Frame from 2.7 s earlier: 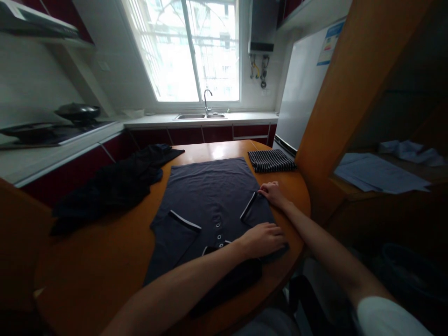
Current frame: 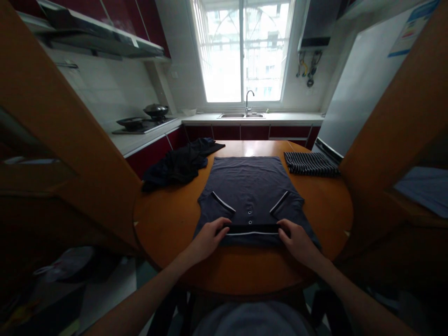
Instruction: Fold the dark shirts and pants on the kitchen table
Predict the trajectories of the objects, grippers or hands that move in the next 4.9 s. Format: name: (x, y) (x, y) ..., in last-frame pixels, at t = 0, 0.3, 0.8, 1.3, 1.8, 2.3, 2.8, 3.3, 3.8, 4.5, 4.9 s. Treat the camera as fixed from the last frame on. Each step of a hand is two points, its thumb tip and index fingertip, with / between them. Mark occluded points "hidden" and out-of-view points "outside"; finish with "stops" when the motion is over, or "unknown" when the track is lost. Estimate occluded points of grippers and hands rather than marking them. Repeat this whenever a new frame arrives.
dark gray-blue polo shirt with white trim: (250, 197) (250, 197) (250, 197) (251, 197) (251, 197) (251, 198) (251, 197) (251, 198) (251, 204) (247, 185) (246, 185)
left hand: (229, 228)/(233, 225) (228, 228)/(231, 219) (237, 257)/(244, 227) (215, 250)/(228, 232) (201, 249)/(210, 243) (200, 249)/(215, 240) (198, 246)/(215, 239) (199, 242)/(216, 238) (195, 253)/(207, 251) (213, 184)/(210, 190) (215, 179)/(214, 183)
right hand: (279, 229)/(274, 228) (280, 229)/(276, 227) (271, 255)/(264, 228) (294, 257)/(285, 232) (298, 266)/(288, 240) (303, 257)/(290, 239) (315, 243)/(291, 238) (311, 244)/(296, 240) (317, 252)/(305, 244) (276, 177)/(283, 183) (275, 176)/(275, 178)

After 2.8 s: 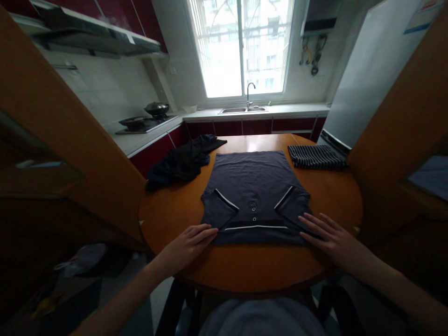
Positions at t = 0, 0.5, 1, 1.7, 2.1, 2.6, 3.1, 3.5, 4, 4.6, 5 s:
dark gray-blue polo shirt with white trim: (254, 194) (255, 195) (254, 201) (250, 182) (249, 181) (250, 180) (249, 180) (251, 180) (250, 179) (252, 195) (251, 201)
left hand: (202, 244)/(219, 237) (203, 240)/(220, 236) (200, 252)/(211, 249) (215, 182)/(213, 188) (218, 177)/(217, 180) (217, 174)/(217, 177) (232, 177)/(232, 169) (238, 184)/(235, 175) (204, 196)/(202, 197) (191, 230)/(189, 233) (195, 241)/(206, 226)
right hand: (322, 240)/(297, 235) (318, 240)/(302, 237) (325, 249)/(312, 241) (280, 172)/(287, 178) (279, 171)/(279, 174) (281, 169)/(280, 170) (271, 167)/(271, 163) (262, 178)/(265, 171) (298, 182)/(299, 184) (317, 213)/(317, 218) (305, 232)/(293, 214)

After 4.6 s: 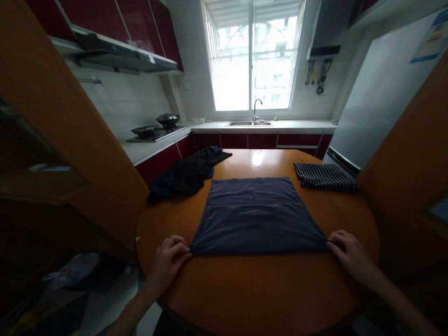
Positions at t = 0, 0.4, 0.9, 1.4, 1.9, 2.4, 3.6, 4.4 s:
dark gray-blue polo shirt with white trim: (256, 216) (256, 223) (255, 226) (256, 222) (255, 219) (256, 213) stops
left hand: (190, 252)/(187, 255) (192, 266)/(205, 249) (192, 259)/(206, 254) (195, 205)/(196, 208) (214, 195)/(211, 200) (212, 194)/(211, 199) (228, 197)/(225, 188) (213, 207)/(209, 196)
right hand: (328, 243)/(328, 247) (315, 265)/(301, 243) (331, 259)/(318, 252) (317, 202)/(317, 201) (295, 193)/(295, 194) (293, 188)/(293, 189) (282, 191)/(285, 183) (303, 197)/(304, 192)

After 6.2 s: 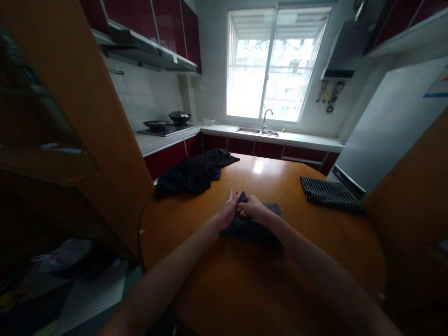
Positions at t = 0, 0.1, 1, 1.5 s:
right hand: (237, 205)/(239, 204) (244, 205)/(242, 202) (278, 238)/(263, 216) (275, 240)/(261, 219)

